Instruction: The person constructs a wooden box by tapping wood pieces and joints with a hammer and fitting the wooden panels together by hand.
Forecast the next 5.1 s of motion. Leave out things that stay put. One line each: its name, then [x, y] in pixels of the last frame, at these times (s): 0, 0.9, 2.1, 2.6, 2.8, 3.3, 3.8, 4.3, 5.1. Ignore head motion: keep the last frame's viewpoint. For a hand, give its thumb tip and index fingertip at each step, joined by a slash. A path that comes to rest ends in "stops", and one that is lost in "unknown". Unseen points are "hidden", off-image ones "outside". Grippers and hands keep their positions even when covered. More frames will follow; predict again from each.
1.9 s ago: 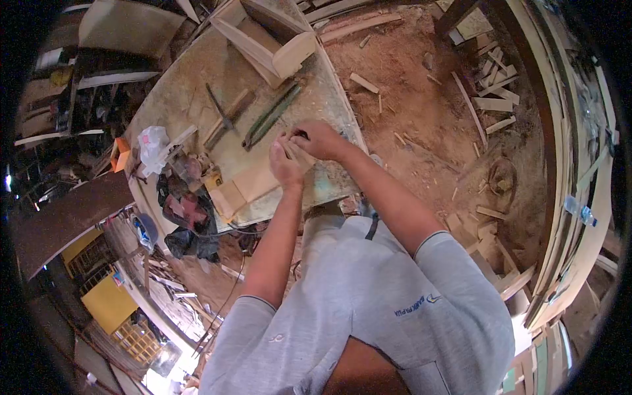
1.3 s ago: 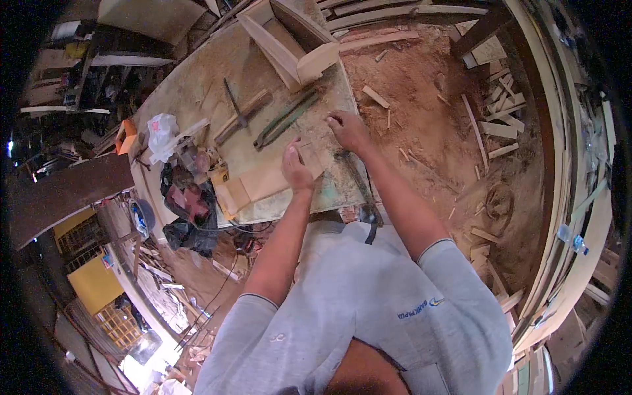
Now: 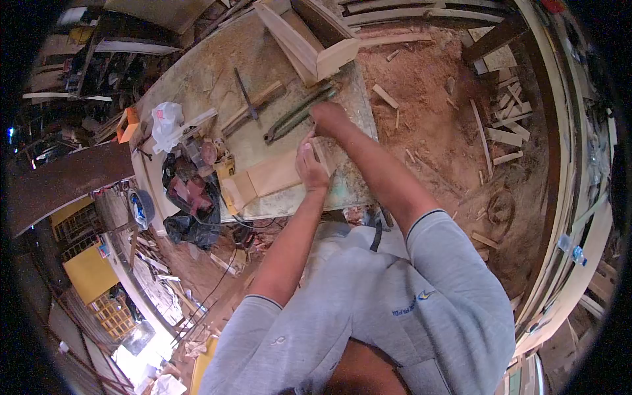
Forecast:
four-sided wooden box frame: [307, 36] [307, 36] [307, 36] [295, 24] [299, 24] [223, 49] [225, 54] stops
U-shaped three-panel wooden assembly: [273, 176] [273, 176] [273, 176] [273, 176] [273, 176] [273, 176] [273, 176] [273, 176] [256, 170]
flat wooden base panel: [300, 69] [300, 69] [300, 69] [300, 69] [300, 69] [300, 69] [290, 46] [380, 86] [308, 217]
left hand: [305, 144]/[313, 134] [302, 148]/[313, 133] [307, 150]/[303, 137] [274, 158]/[255, 143] [274, 159]/[257, 144] [273, 157]/[254, 141] [275, 157]/[256, 142] [280, 159]/[259, 142] [262, 182]/[266, 156]
right hand: [312, 130]/[317, 119] [335, 170]/[335, 170] [339, 157]/[346, 154] [294, 56]/[303, 35] [296, 57]/[306, 42] [227, 76]/[226, 67] [284, 68]/[296, 40] [379, 135]/[400, 101] [332, 244]/[327, 219]

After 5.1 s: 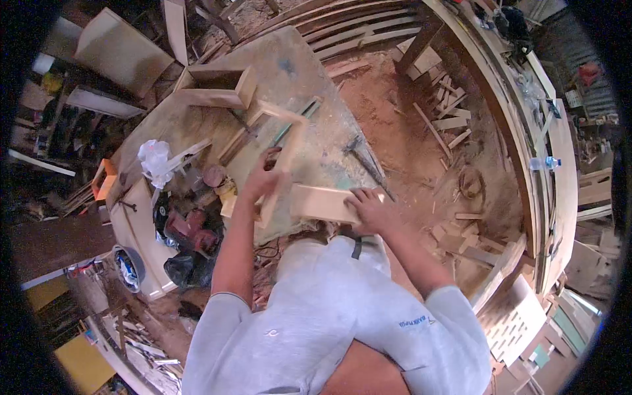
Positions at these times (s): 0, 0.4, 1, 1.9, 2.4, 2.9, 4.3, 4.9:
U-shaped three-panel wooden assembly: [276, 166] [263, 182] [316, 197] [310, 190] stops
flat wooden base panel: [331, 203] [312, 192] [307, 174] stops
left hand: [287, 171]/[280, 155] [256, 182]/[263, 173] [340, 194]/[324, 182] [354, 189]/[348, 177] [353, 180]/[347, 165] [352, 176]/[346, 161] [346, 169]/[348, 156] [350, 170]/[352, 153]
right hand: [357, 226]/[348, 201] [338, 190]/[338, 168] [373, 189]/[373, 182] [357, 184]/[366, 165] [336, 198]/[319, 164] stops

